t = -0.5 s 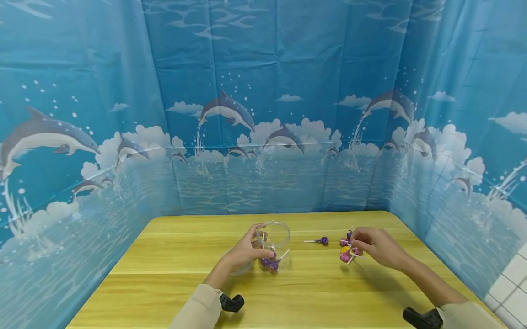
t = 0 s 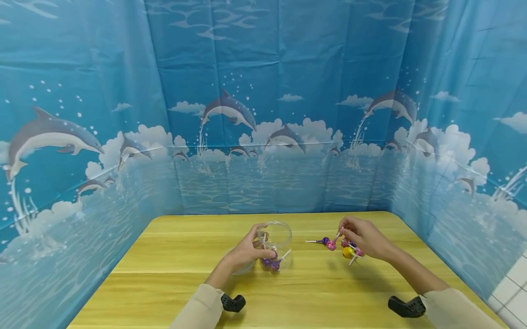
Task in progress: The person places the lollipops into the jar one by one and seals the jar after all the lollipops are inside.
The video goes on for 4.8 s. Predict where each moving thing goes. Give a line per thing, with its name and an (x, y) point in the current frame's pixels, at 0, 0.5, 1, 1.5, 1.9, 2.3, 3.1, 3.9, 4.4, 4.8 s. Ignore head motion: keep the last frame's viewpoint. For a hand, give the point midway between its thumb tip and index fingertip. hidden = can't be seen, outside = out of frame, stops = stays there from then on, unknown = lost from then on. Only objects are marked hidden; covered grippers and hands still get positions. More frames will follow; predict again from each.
pink lollipop: (331, 245) (319, 234) (297, 221) (277, 224) (272, 231) (273, 249) stops
right hand: (348, 232) (335, 220) (312, 208) (289, 211) (280, 217) (280, 217) (288, 220) (317, 222) (335, 229) (353, 240)

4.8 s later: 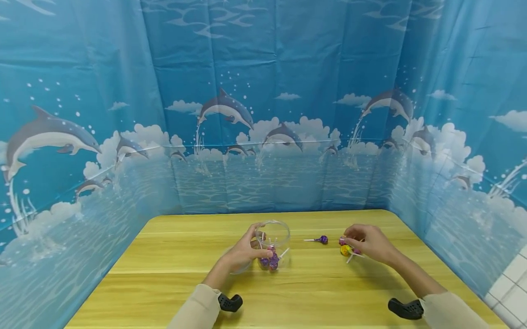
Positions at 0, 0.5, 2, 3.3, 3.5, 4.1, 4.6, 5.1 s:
yellow lollipop: (346, 249) (346, 249) (340, 240) (281, 224) (275, 229) (267, 246) stops
right hand: (351, 239) (364, 255) (362, 238) (300, 218) (292, 221) (276, 233) (279, 226) (291, 222)

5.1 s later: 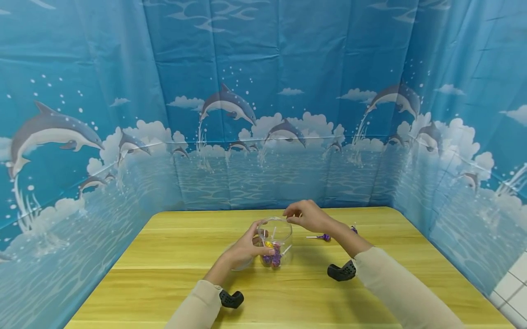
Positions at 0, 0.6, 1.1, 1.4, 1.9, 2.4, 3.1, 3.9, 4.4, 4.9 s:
pink lollipop: (361, 247) (361, 247) (361, 247) (361, 247) (361, 247) hidden hidden (348, 242) (334, 237) (311, 225)
right hand: (293, 219) (310, 215) (333, 217) (346, 222) (363, 236) (362, 257) (357, 252) (359, 233) (348, 226) (325, 215)

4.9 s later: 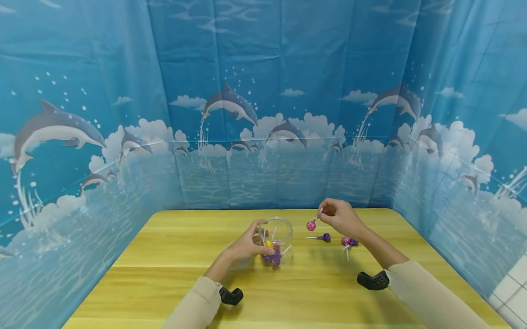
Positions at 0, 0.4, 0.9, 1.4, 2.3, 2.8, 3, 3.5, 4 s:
pink lollipop: (311, 226) (284, 221) (279, 234) (283, 242) stops
right hand: (326, 216) (299, 210) (286, 224) (287, 223) (328, 210) (352, 210) (355, 216) (359, 225) (364, 224)

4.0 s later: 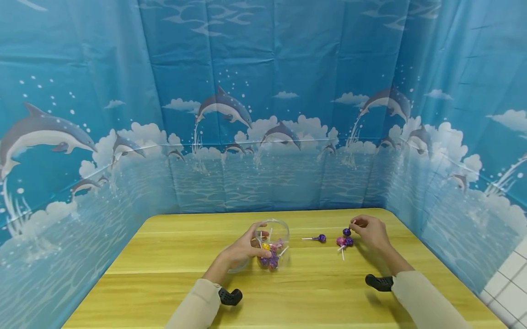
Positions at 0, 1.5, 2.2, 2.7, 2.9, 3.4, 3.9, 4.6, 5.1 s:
purple lollipop: (347, 232) (307, 220) (280, 226) (280, 238) (281, 250) hidden hidden hidden hidden
right hand: (358, 224) (320, 209) (290, 212) (283, 226) (282, 228) (285, 222) (299, 220) (322, 224) (338, 235)

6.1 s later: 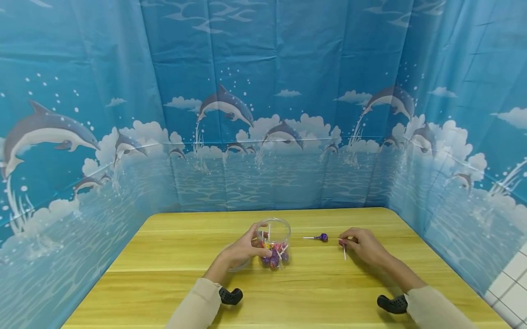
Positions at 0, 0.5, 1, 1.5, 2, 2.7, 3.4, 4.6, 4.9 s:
purple lollipop: (351, 239) (348, 239) (339, 229) (319, 220) (289, 220) (274, 239) stops
right hand: (349, 240) (355, 229) (352, 222) (337, 214) (307, 213) (276, 230) (276, 224) (327, 223) (342, 238)

